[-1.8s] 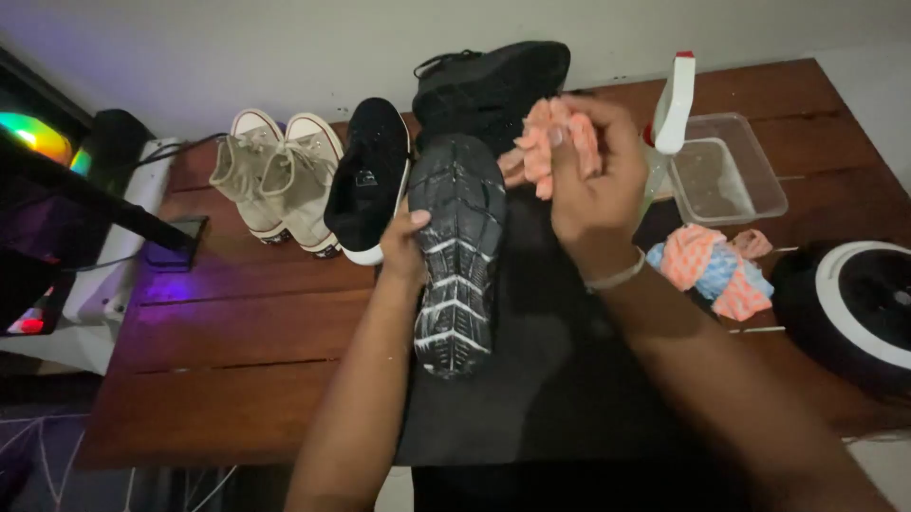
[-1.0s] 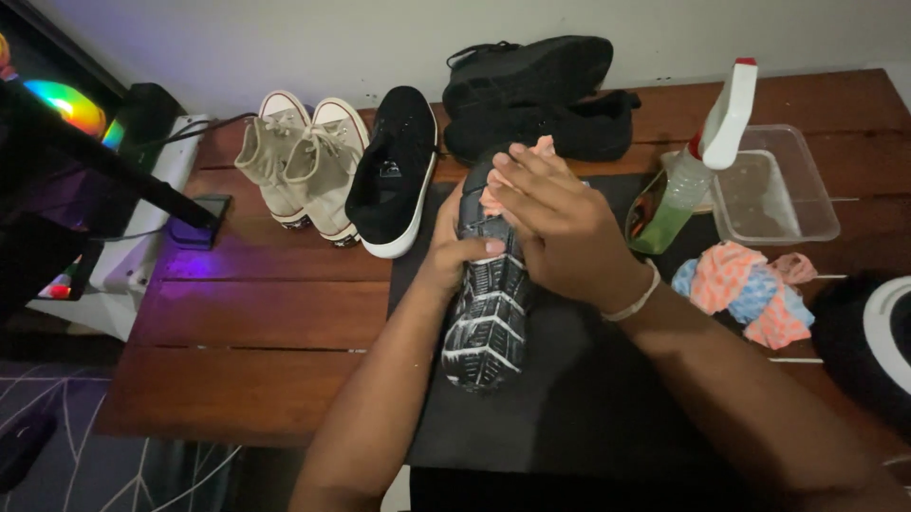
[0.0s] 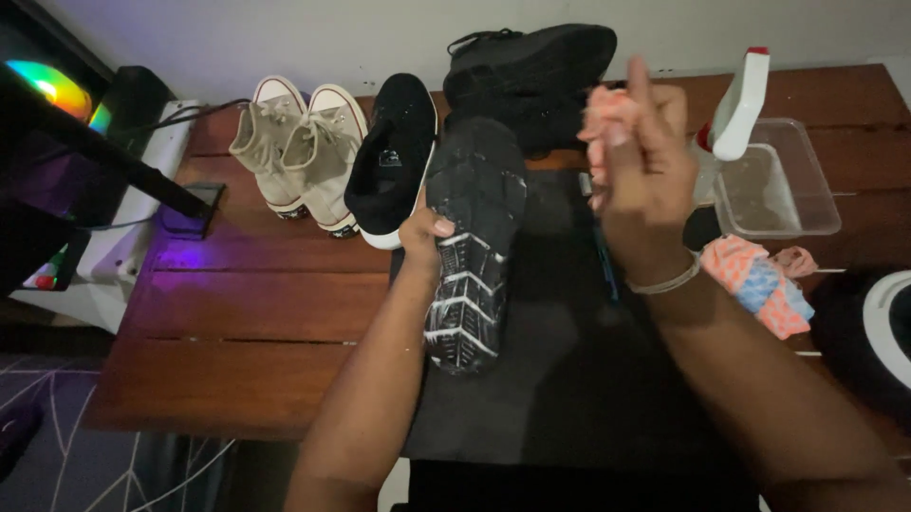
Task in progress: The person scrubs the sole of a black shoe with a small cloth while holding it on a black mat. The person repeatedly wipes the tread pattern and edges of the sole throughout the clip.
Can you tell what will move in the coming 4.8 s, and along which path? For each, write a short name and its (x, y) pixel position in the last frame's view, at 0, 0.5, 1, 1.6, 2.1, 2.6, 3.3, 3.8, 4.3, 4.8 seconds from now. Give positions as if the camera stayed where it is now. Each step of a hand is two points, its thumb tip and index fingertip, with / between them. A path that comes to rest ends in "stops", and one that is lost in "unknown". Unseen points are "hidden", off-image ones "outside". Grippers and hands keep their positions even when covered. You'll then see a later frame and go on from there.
black shoe with treaded sole: (471, 245) (480, 248) (487, 246) (506, 255) (525, 268) (518, 260) (512, 260) (515, 251) (516, 250) (522, 257)
small orange patterned cloth: (608, 128) (540, 171) (550, 193) (549, 159) (529, 186) (530, 203) (505, 220) (546, 197) (622, 142) (569, 158)
left hand: (455, 227)/(483, 169) (464, 230)/(499, 166) (467, 226)/(503, 172) (496, 237)/(508, 163) (528, 253)/(534, 186) (517, 238)/(517, 161) (482, 236)/(488, 168) (527, 257)/(511, 158) (515, 254)/(504, 152) (527, 256)/(521, 154)
right hand: (612, 122)/(583, 113) (536, 174)/(509, 161) (562, 197)/(550, 196) (549, 155)/(536, 155) (537, 173)/(525, 185) (526, 203)/(521, 206) (501, 218)/(494, 224) (524, 181)/(521, 187) (591, 136)/(594, 134) (544, 154)/(540, 159)

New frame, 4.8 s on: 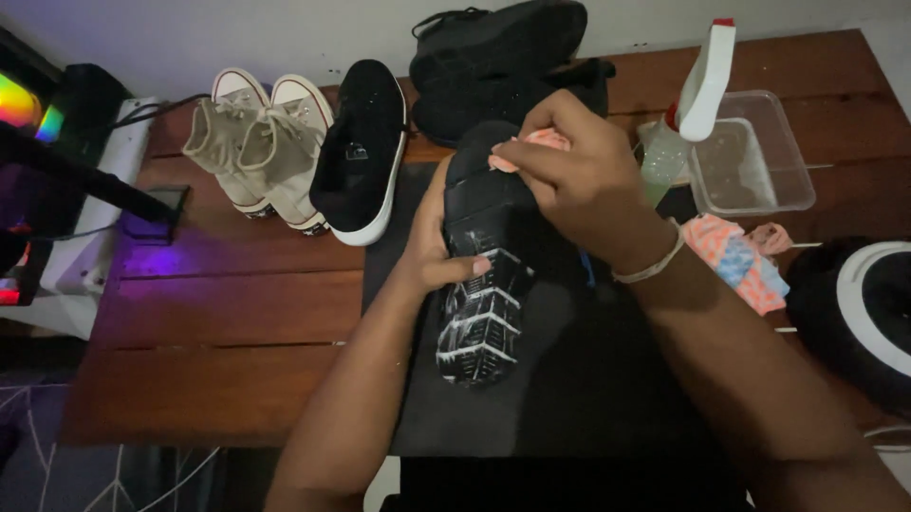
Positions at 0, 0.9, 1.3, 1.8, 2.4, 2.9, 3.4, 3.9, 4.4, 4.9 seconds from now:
black shoe with treaded sole: (488, 253) (486, 248) (479, 245) (487, 253) (483, 249) (476, 241) (468, 239) (467, 235) (460, 233) (448, 222)
small orange patterned cloth: (530, 148) (546, 168) (584, 161) (526, 160) (548, 184) (564, 187) (481, 204) (491, 211) (514, 221) (499, 196)
left hand: (492, 252)/(482, 145) (482, 243)/(479, 145) (480, 244)/(475, 147) (489, 258)/(492, 146) (481, 246)/(482, 147) (462, 228)/(467, 149) (445, 195)/(449, 140) (437, 196)/(438, 144) (423, 198)/(431, 134) (408, 193)/(411, 136)
right hand: (503, 145)/(500, 151) (537, 180)/(545, 181) (578, 163)/(560, 163) (529, 146)/(507, 154) (541, 192)/(544, 206) (549, 199)/(531, 187) (480, 217)/(466, 207) (496, 221)/(495, 228) (526, 224)/(523, 241) (491, 212)/(473, 208)

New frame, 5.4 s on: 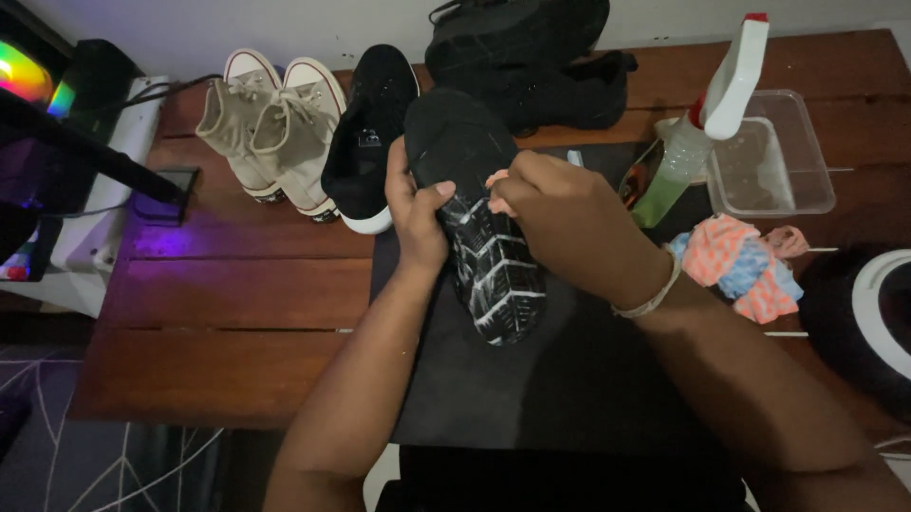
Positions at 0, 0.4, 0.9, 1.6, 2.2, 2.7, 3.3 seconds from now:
black shoe with treaded sole: (477, 216) (477, 219) (481, 213) (472, 223) (489, 228) stops
small orange patterned cloth: (501, 192) (483, 212) (465, 234) (589, 146) (541, 192) (548, 187) (540, 181)
left hand: (447, 184)/(432, 134) (455, 184)/(435, 132) (463, 182)/(445, 136) (435, 191)/(446, 195) (454, 197)/(475, 131) stops
right hand: (501, 189)/(519, 206) (489, 209)/(492, 221) (469, 252)/(462, 248) (575, 131)/(565, 130) (529, 186)/(528, 195) (537, 199)/(540, 194) (515, 208)/(584, 218)

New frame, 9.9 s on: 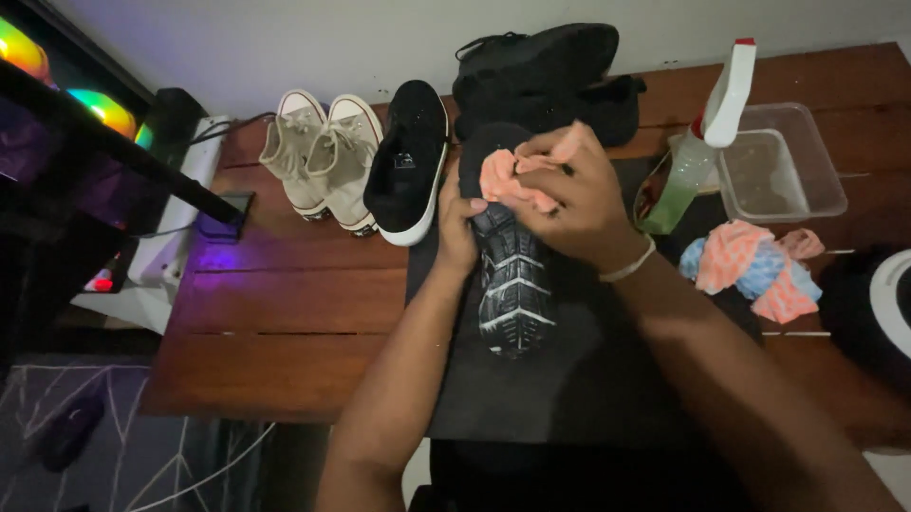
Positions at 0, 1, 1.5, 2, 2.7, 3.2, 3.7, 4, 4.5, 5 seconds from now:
black shoe with treaded sole: (507, 242) (500, 236) (470, 230) (474, 226) (506, 220) (524, 221) (545, 231) (545, 231) (514, 217) (500, 226)
small orange patterned cloth: (521, 176) (575, 201) (595, 193) (530, 224) (554, 212) (557, 214) (559, 222) (553, 226) (559, 216) (597, 199)
left hand: (478, 203)/(485, 162) (461, 201)/(473, 163) (437, 206)/(441, 204) (436, 204)/(437, 215) (468, 193)/(465, 152) (494, 193)/(467, 141) (509, 206)/(500, 149) (514, 210)/(504, 147) (466, 184)/(456, 138) (445, 199)/(448, 164)
right hand: (500, 196)/(516, 186) (568, 190)/(582, 166) (568, 184)/(572, 166) (525, 226)/(518, 212) (541, 202)/(533, 206) (549, 201)/(540, 207) (549, 217)/(538, 209) (547, 226)/(536, 222) (548, 211)/(548, 217) (574, 183)/(573, 186)

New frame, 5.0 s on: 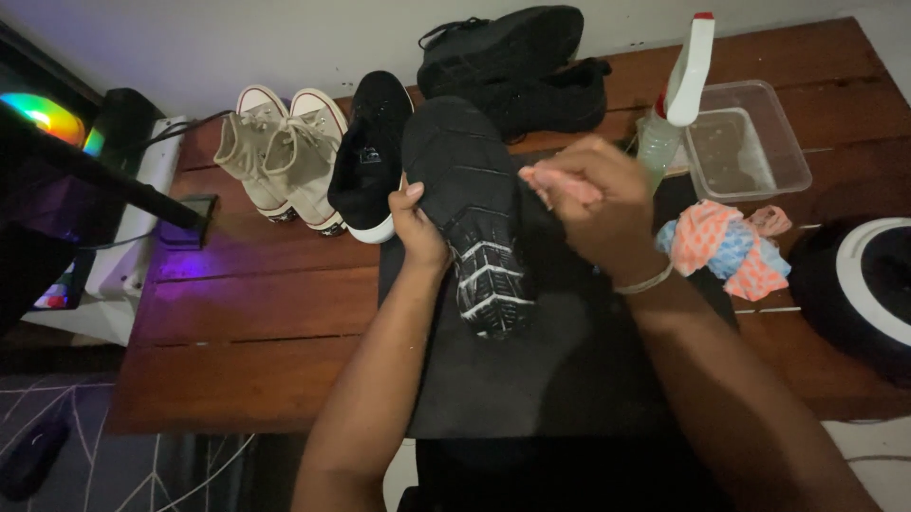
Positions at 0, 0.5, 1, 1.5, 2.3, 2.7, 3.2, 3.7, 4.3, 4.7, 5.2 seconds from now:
black shoe with treaded sole: (471, 216) (473, 215) (524, 224) (529, 226) (465, 204) (467, 203) (472, 208) (475, 209) (484, 207) (476, 207) (483, 210)
small orange patterned cloth: (561, 183) (529, 212) (573, 178) (562, 174) (527, 219) (520, 217) (507, 225) (511, 221) (582, 193) (565, 176) (517, 203)
left hand: (413, 191)/(414, 154) (416, 186)/(420, 146) (497, 217)/(477, 131) (499, 224)/(487, 141) (418, 182)/(406, 138) (423, 182)/(408, 140) (436, 185)/(412, 137) (433, 180)/(413, 138) (436, 181)/(425, 132) (429, 178)/(417, 134) (449, 184)/(426, 140)
right hand: (537, 168)/(536, 171) (508, 200)/(509, 209) (555, 152)/(559, 155) (540, 154)/(543, 155) (502, 211)/(505, 216) (505, 203)/(495, 210) (497, 212)/(491, 215) (485, 231)/(473, 238) (587, 156)/(573, 162) (541, 166)/(549, 146) (504, 202)/(490, 188)

